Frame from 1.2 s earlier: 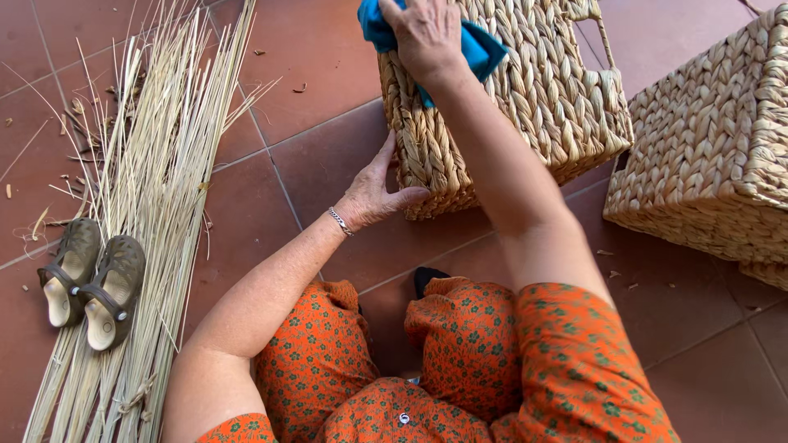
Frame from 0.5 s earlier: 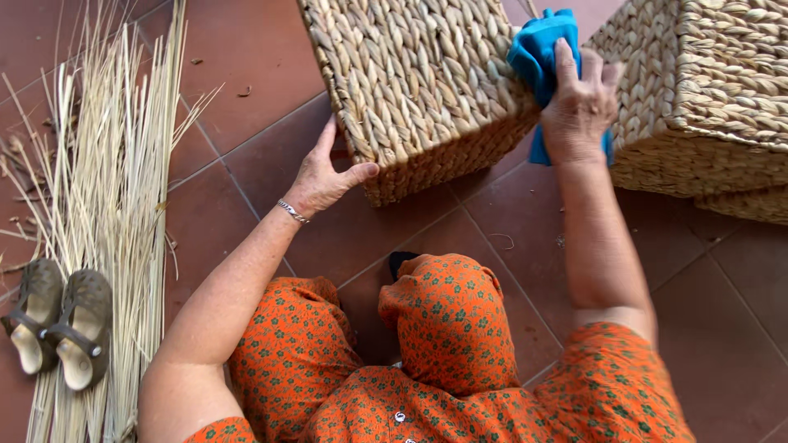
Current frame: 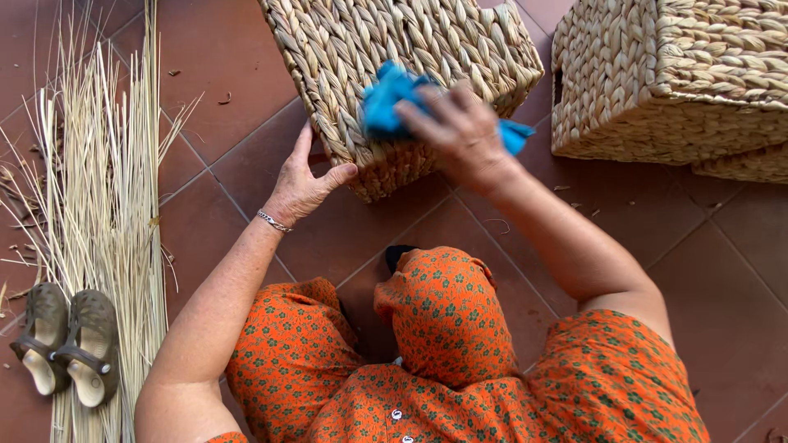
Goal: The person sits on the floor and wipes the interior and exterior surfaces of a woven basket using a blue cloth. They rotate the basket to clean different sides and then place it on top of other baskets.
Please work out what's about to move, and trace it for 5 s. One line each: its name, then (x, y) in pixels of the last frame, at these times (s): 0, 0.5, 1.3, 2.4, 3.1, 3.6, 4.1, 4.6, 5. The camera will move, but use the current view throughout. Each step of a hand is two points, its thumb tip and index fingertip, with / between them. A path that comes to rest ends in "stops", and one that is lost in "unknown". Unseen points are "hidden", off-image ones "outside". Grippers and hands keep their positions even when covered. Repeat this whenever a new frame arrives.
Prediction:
blue cloth: (425, 113) (544, 37) (520, 106) (408, 146) (428, 120) (404, 143) (426, 128) (442, 116) outside
woven rectangular basket: (400, 74) (395, 77) (387, 88) (429, 85) (428, 75) (426, 54) (427, 64) (424, 67) (418, 70)
left hand: (355, 171)/(316, 109) (294, 93)/(268, 88) (325, 129)/(299, 95) (403, 170)/(331, 108) (392, 165)/(335, 111) (416, 187)/(374, 146) (421, 191)/(351, 144) (418, 193)/(355, 145) (408, 195)/(347, 144)
right hand: (433, 127)/(400, 103) outside (511, 99)/(523, 67) (418, 165)/(386, 140) (436, 135)/(405, 107) (399, 172)/(359, 148) unknown

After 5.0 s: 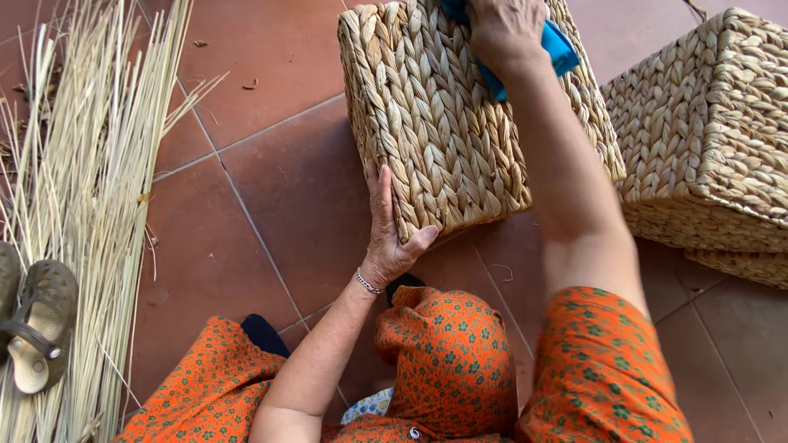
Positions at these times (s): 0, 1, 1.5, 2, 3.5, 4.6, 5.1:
blue cloth: (511, 39) (526, 130) (534, 183) (575, 146) (529, 25) (508, 100) (465, 156)
woven rectangular basket: (474, 113) (471, 105) (465, 113) (458, 121) (470, 106) (468, 113) (486, 116)
left hand: (435, 232)/(384, 169) (436, 217)/(388, 155) (446, 227)/(381, 156) (446, 232)/(383, 166) (444, 225)/(381, 166) (440, 227)/(376, 171) (451, 237)/(402, 173)

